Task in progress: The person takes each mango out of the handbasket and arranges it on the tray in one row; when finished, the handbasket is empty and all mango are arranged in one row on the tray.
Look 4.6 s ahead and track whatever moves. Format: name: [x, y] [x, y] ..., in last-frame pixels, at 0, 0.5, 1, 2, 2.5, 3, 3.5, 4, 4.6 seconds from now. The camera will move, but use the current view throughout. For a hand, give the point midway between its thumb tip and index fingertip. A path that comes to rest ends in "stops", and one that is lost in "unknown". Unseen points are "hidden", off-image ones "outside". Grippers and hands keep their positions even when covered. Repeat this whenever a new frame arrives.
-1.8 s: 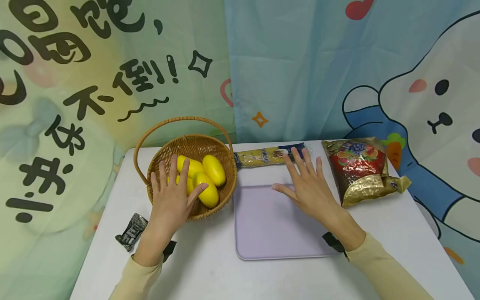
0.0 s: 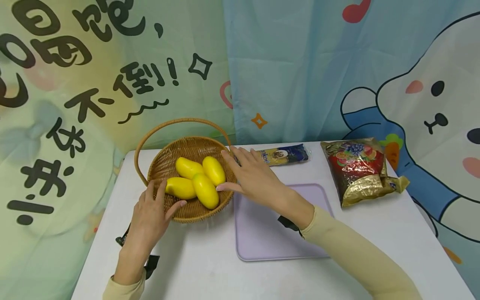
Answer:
yellow mango: [205, 191] [205, 191] [205, 191] [202, 189] [200, 188] [199, 183] [212, 175] [248, 172] [260, 188]
right hand: [227, 169] [213, 176] [211, 185] [212, 192] [208, 190] [206, 183] [218, 174] [252, 172] [265, 186]

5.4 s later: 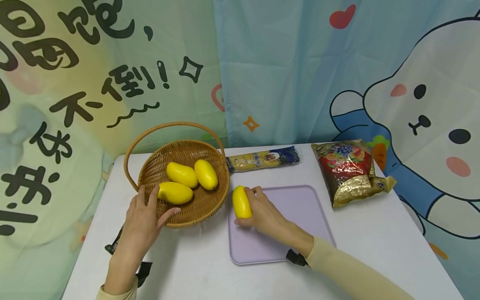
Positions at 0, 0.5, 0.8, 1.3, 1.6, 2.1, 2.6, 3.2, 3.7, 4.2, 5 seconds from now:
right hand: [245, 202] [244, 204] [244, 204] [247, 189] [234, 172] [204, 166] [204, 171] [210, 180] [211, 176] [211, 178] [205, 174]

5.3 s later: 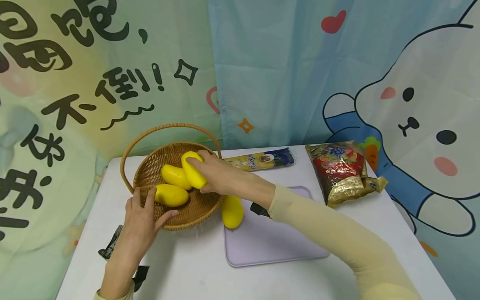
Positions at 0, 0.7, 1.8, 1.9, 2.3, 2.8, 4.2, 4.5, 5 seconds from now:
yellow mango: [193, 169] [233, 163] [257, 204] [256, 205] [255, 206] [255, 206] [258, 213] stops
right hand: [201, 174] [240, 169] [262, 206] [261, 207] [260, 208] [260, 208] [193, 171] [185, 168] [189, 171]

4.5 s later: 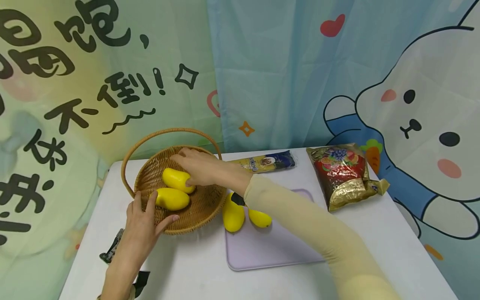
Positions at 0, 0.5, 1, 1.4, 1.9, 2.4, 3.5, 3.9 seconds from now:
right hand: [185, 171] [189, 174] [192, 182] [192, 182] [192, 182] [188, 176] [190, 182] [196, 175]

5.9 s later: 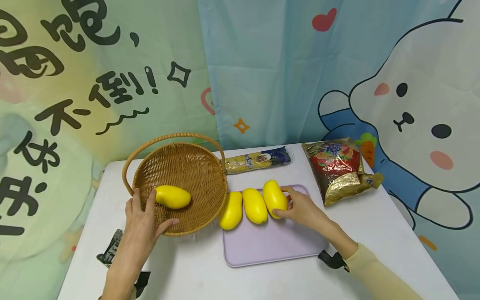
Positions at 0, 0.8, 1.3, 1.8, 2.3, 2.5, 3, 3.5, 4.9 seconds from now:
right hand: [281, 198] [281, 201] [282, 197] [264, 185] [210, 184] [195, 184] [187, 184] [185, 187] [182, 193]

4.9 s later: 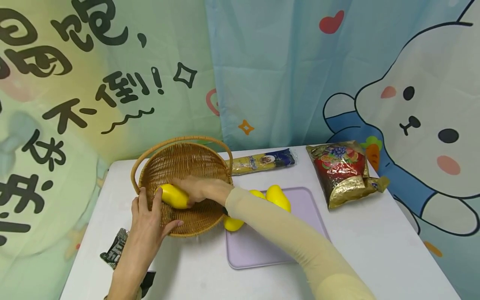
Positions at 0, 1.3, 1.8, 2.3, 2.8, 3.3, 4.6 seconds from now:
yellow mango: [173, 196] [171, 195] [176, 191] [193, 180] [228, 175] [285, 176] [302, 202]
right hand: [186, 193] [183, 193] [186, 189] [203, 178] [238, 176] [293, 178] [309, 200]

